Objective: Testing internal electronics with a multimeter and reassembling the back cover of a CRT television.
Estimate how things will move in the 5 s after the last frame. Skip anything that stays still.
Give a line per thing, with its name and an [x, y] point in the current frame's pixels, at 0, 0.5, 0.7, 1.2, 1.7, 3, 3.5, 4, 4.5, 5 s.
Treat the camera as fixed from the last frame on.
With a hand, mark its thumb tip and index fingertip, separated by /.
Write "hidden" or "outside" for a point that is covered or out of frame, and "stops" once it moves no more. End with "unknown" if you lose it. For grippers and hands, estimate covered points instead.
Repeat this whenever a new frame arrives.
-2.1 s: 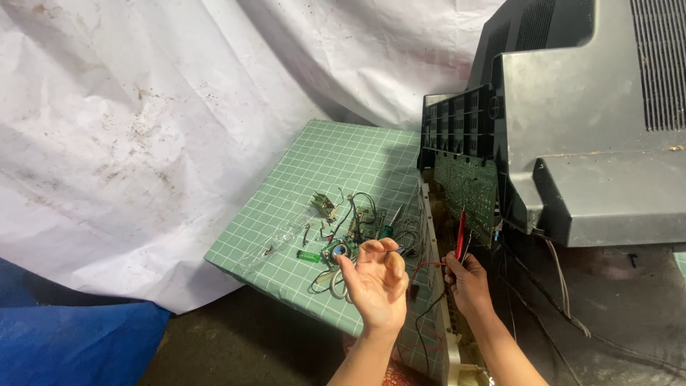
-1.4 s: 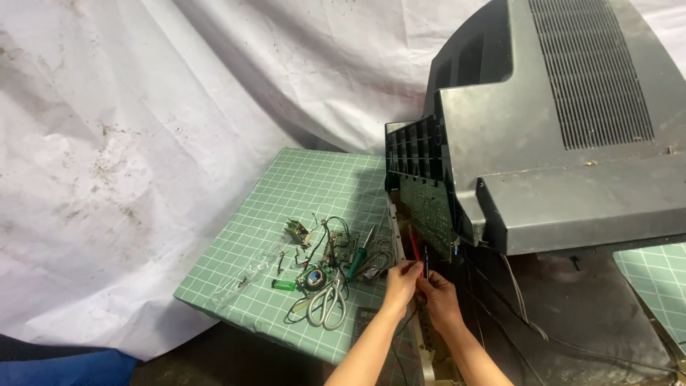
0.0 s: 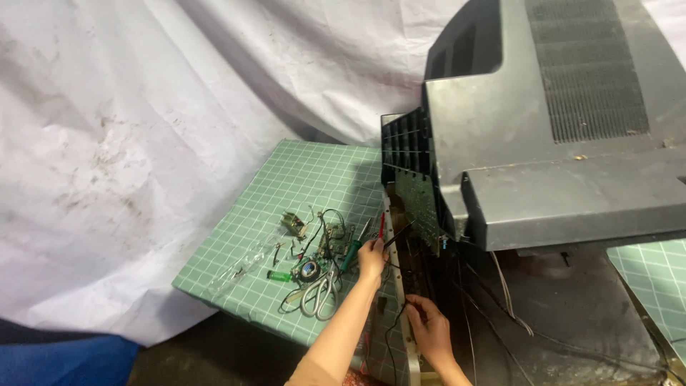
red test probe: [382, 229] [387, 237] [388, 237] [398, 233] [403, 231] stops
black test probe: [392, 240] [393, 262] [392, 257] [400, 255] [406, 249] [405, 245] [406, 244] [405, 246] [405, 256] [404, 244]
left hand: [380, 240]/[386, 245] [385, 247]/[392, 251] [385, 249]/[392, 252] [394, 241]/[398, 249] [401, 238]/[402, 242] [400, 238]/[403, 240] [399, 239]/[402, 239] [399, 239]/[402, 240] [395, 237]/[399, 237] [399, 238]/[402, 234]
right hand: [409, 307]/[407, 295] [388, 265]/[391, 248] [386, 257]/[386, 245] [395, 259]/[400, 245] [399, 263]/[405, 248] [397, 261]/[403, 246] [396, 262]/[403, 247] [397, 262]/[404, 247] [400, 260]/[400, 249] [399, 261]/[402, 243]

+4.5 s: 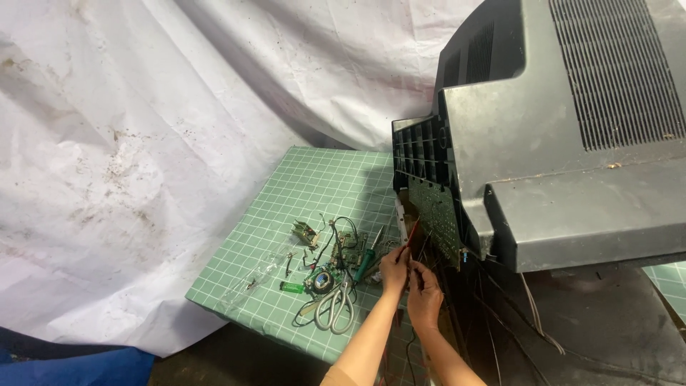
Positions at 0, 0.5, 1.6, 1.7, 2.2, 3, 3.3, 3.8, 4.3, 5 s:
black test probe: [418, 270] [417, 258] [420, 254] [420, 254] [420, 255] [422, 252] [423, 252] [418, 268] [419, 254] [430, 255]

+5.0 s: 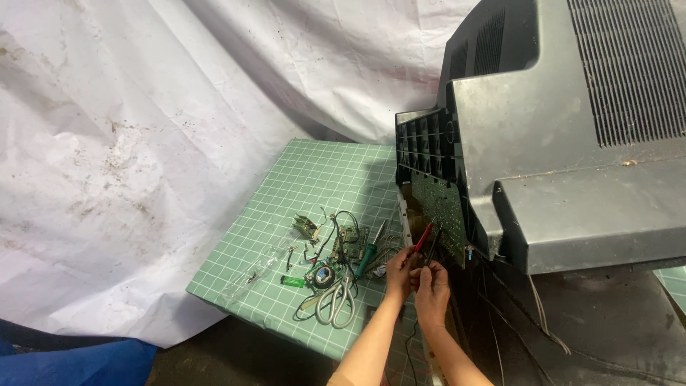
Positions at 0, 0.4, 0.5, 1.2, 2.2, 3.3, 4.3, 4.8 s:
red test probe: [422, 239] [421, 245] [423, 240] [422, 238] [423, 240] [436, 255] stops
left hand: [416, 255]/[420, 250] [418, 255]/[423, 251] [417, 255]/[422, 250] [417, 253]/[422, 250] [418, 253]/[423, 250] [426, 270]/[428, 258] stops

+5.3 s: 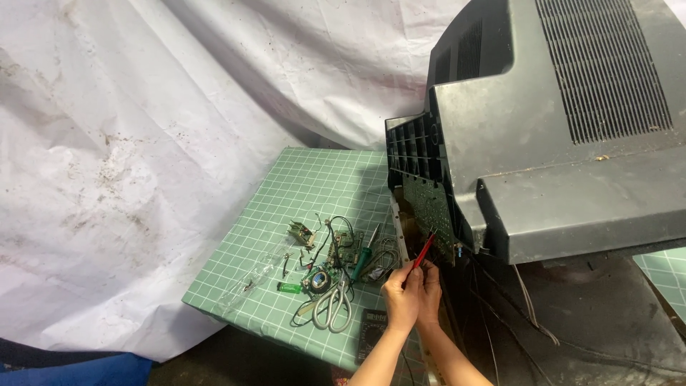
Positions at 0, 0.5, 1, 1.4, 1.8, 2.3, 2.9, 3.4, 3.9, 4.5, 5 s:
red test probe: [422, 254] [425, 254] [426, 254] [425, 253] [412, 245] [416, 238] stops
left hand: [415, 271]/[416, 262] [417, 271]/[418, 262] [418, 272]/[419, 263] [417, 271]/[419, 262] [409, 262]/[414, 257] [412, 252]/[419, 248] stops

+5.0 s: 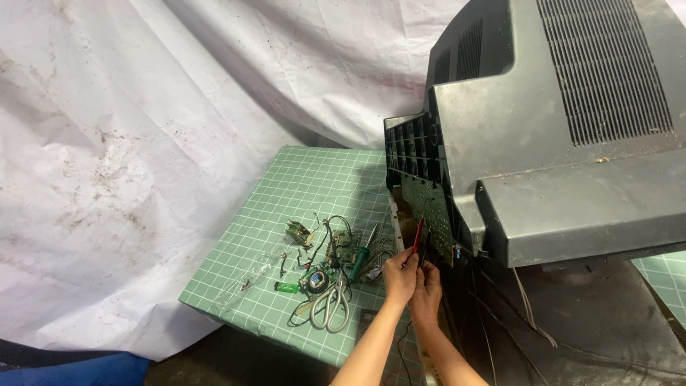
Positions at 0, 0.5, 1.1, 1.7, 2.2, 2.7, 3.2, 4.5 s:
red test probe: [417, 238] [418, 238] [423, 241] [421, 243] [393, 257] [418, 304] [368, 322] [418, 339]
black test probe: [422, 251] [422, 251] [424, 253] [423, 254] [418, 256] [414, 296] [416, 302] [403, 324]
left hand: [414, 254]/[419, 248] [412, 255]/[417, 246] [416, 258]/[419, 249] [416, 258]/[418, 250] [398, 278]/[399, 271] [407, 329]/[411, 318] [375, 334]/[374, 323] [395, 352]/[397, 357]
right hand: [419, 270]/[420, 264] [419, 270]/[418, 265] [417, 269]/[418, 261] [416, 270]/[415, 262] [416, 280]/[415, 276] [414, 316]/[415, 309] [416, 313]/[409, 316] [404, 341]/[404, 340]

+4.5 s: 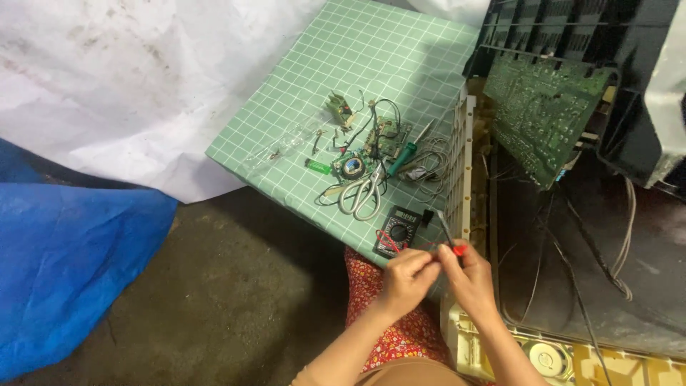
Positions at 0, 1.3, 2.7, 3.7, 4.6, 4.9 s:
red test probe: [459, 251] [464, 268] [442, 259] [449, 257] [527, 281] [510, 289]
black test probe: [447, 233] [455, 250] [441, 238] [450, 237] [530, 249] [511, 263]
black digital multimeter: [398, 233] [396, 240] [410, 244] [417, 240] [380, 190] [414, 185]
left hand: [431, 258]/[433, 263] [404, 249]/[398, 239] [410, 249]/[401, 251] [410, 242]/[389, 222] [369, 190]/[368, 191] [409, 178]/[401, 180]
right hand: [443, 250]/[442, 248] [447, 261]/[460, 283] [421, 253]/[421, 260] [430, 249]/[433, 260] [513, 267]/[484, 278] [498, 273]/[479, 267]

